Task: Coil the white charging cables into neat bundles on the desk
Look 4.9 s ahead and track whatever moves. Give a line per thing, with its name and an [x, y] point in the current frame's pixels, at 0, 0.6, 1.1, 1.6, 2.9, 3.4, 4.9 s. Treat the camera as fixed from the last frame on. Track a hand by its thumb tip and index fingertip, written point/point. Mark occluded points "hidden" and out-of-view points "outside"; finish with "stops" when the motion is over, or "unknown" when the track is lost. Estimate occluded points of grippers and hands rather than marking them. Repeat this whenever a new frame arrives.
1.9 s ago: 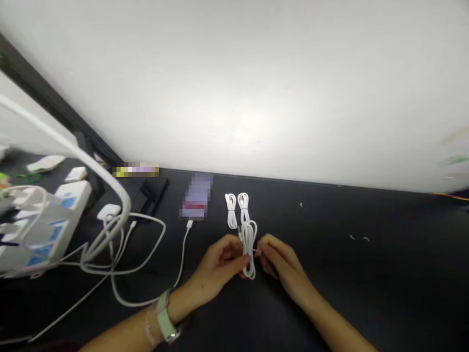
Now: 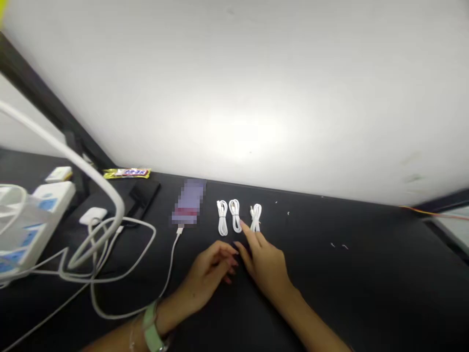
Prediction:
white charging cable: [235, 216] [232, 241] [232, 253] [233, 261] [250, 267] [240, 261] [212, 247]
black twist tie: hidden [233, 241] [233, 258] [236, 259] [248, 271] [243, 257] [241, 229]
left hand: [234, 258]/[236, 255] [234, 252]/[234, 242] [238, 261]/[244, 253] [237, 259]/[236, 263] [245, 270]/[245, 264] [243, 267]/[243, 255] [206, 232]/[228, 231]
right hand: [241, 243]/[241, 225] [236, 264]/[236, 265] [242, 247]/[242, 266] [241, 262]/[241, 273] [247, 257]/[245, 265] [248, 257]/[237, 258] [250, 241]/[250, 226]

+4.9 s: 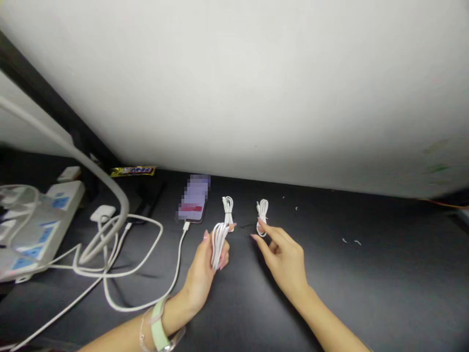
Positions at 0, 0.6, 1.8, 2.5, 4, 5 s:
white charging cable: [219, 244] [238, 254] [246, 258] [243, 258] [269, 254] [242, 257]
left hand: [212, 229]/[235, 228] [233, 245]/[245, 240] [239, 267]/[243, 250] [235, 262]/[235, 249] [206, 228]/[205, 224] [238, 255]/[246, 235]
right hand: [258, 237]/[257, 222] [249, 257]/[244, 245] [253, 262]/[247, 251] [251, 262]/[245, 252] [324, 232]/[328, 240] [244, 254]/[240, 253]

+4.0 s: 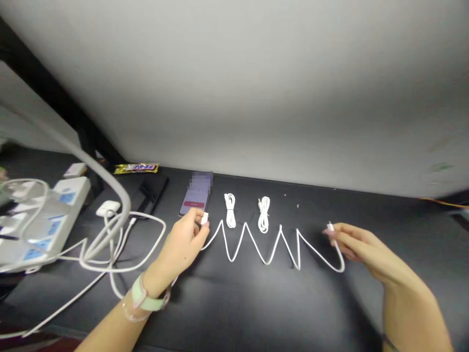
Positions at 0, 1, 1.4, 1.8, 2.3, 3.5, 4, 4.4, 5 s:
white charging cable: [270, 249] [244, 251] [242, 247] [228, 240] [230, 239] [234, 239] [236, 244] [240, 244] [238, 250]
black twist tie: [247, 221] [247, 221] [247, 221] [244, 225] [257, 231] [234, 249] [234, 254] stops
left hand: [208, 223]/[207, 220] [239, 250]/[248, 231] [239, 261]/[245, 235] [236, 243]/[240, 233] [232, 242]/[241, 239] [229, 233]/[241, 246] [228, 238]/[228, 266] [232, 240]/[237, 229] [233, 242]/[246, 242]
right hand: [325, 228]/[328, 237] [245, 248]/[242, 248] [250, 246]/[249, 248] [248, 229]/[247, 224] [263, 232]/[260, 234] [233, 263]/[241, 256] [238, 255]/[242, 258] [237, 267]/[243, 263] [237, 258]/[240, 246]

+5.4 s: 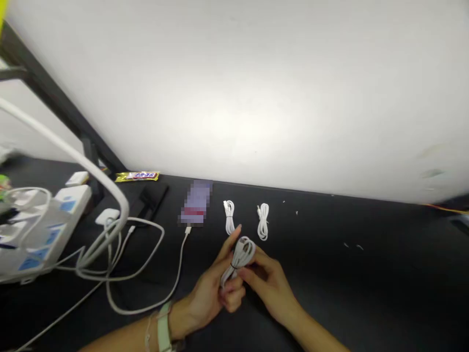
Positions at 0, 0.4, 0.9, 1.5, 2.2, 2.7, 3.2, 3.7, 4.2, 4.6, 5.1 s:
white charging cable: [239, 260] [243, 260] [241, 271] [238, 268] [238, 267] [242, 264] [244, 263] [241, 264] [240, 274] [243, 275] [245, 264]
black twist tie: [235, 267] [238, 268] [241, 270] [240, 266] [240, 265] hidden hidden hidden hidden [245, 262] [244, 263]
left hand: [232, 251]/[237, 232] [244, 262]/[254, 260] [244, 257]/[243, 259] [245, 258]/[247, 261] [246, 257]/[245, 258] [247, 264]/[242, 258] [249, 272]/[246, 258] [249, 271]/[243, 258] [242, 277]/[250, 270] [239, 277]/[252, 284] [247, 274]/[244, 258]
right hand: [237, 268]/[235, 271] [246, 270]/[242, 279] [245, 269]/[247, 282] [245, 267]/[247, 274] [249, 270]/[247, 278] [251, 269]/[252, 282] [252, 268]/[253, 281] [254, 269]/[253, 282] [252, 270]/[252, 281] [251, 265]/[254, 284] [251, 271]/[250, 282]

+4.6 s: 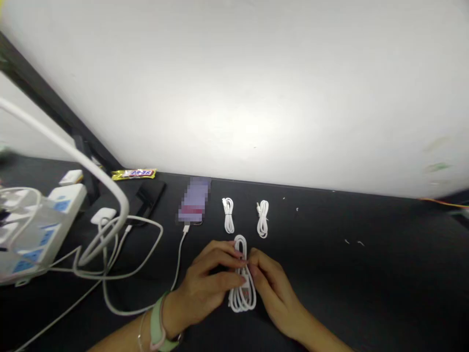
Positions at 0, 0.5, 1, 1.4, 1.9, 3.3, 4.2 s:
white charging cable: [242, 275] [243, 264] [242, 262] [243, 254] [243, 256] [240, 255] [236, 248]
black twist tie: [244, 262] [243, 263] [243, 256] [244, 251] [243, 258] [241, 254] [236, 247]
left hand: [237, 277]/[251, 285] [246, 274]/[243, 257] [236, 268]/[245, 264] [236, 272]/[246, 260] [246, 271]/[237, 238] [245, 258]/[240, 247] [239, 251]/[237, 239]
right hand: [250, 265]/[253, 284] [250, 271]/[249, 282] [254, 268]/[254, 283] [255, 263]/[250, 272] [255, 263]/[251, 276] [253, 258]/[247, 258] [239, 278]/[243, 264]

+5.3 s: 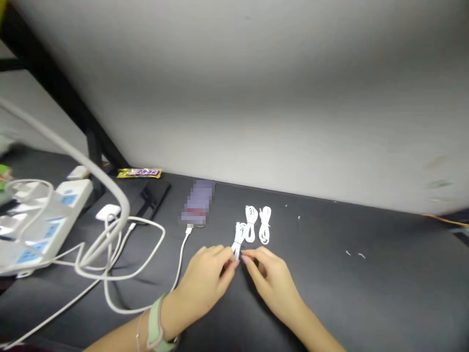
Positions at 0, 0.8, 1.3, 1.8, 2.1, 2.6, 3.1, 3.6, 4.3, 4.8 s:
white charging cable: [238, 241] [245, 252] [250, 259] [251, 262] [251, 262] [246, 272] [244, 263] [244, 261] [243, 267] [243, 259]
left hand: [233, 262]/[232, 269] [241, 261]/[237, 250] [248, 267]/[249, 259] [248, 270]/[250, 264] [249, 271]/[249, 266] [248, 261]/[249, 273] [245, 258]/[246, 263] [247, 261]/[246, 260] [244, 258]/[243, 268] [246, 259]/[244, 257]
right hand: [246, 258]/[240, 257] [244, 263]/[244, 259] [249, 256]/[249, 273] [249, 260]/[254, 272] [250, 261]/[255, 271] [257, 271]/[247, 276] [255, 263]/[253, 266] [249, 257]/[248, 264] [260, 272]/[248, 267] [251, 260]/[254, 269]

